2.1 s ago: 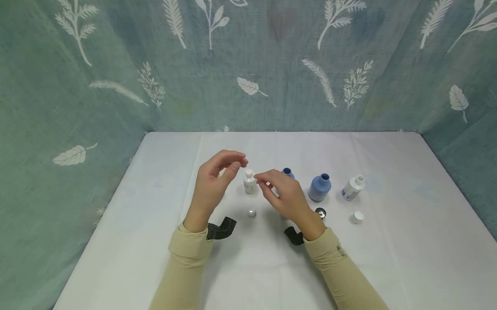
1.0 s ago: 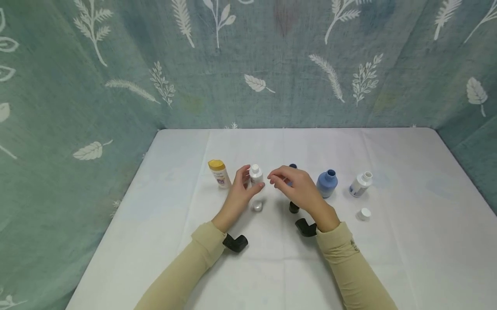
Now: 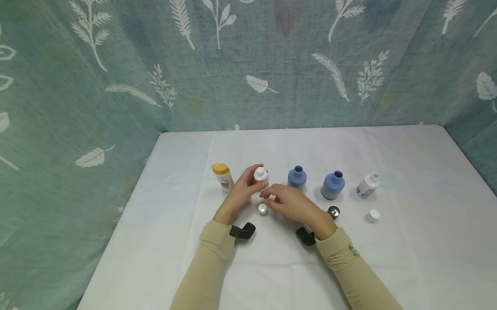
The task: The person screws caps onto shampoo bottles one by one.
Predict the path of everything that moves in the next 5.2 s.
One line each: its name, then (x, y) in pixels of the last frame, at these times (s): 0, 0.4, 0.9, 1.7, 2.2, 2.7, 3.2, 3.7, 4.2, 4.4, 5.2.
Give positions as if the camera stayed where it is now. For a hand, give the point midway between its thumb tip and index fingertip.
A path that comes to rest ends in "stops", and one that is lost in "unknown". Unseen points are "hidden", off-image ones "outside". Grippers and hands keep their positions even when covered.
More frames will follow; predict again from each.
small white bottle cap: (262, 208) (262, 208) (263, 207) (265, 177) (266, 171) (262, 168) (256, 172) stops
right hand: (255, 200) (253, 206) (253, 206) (254, 177) (255, 170) (251, 166) stops

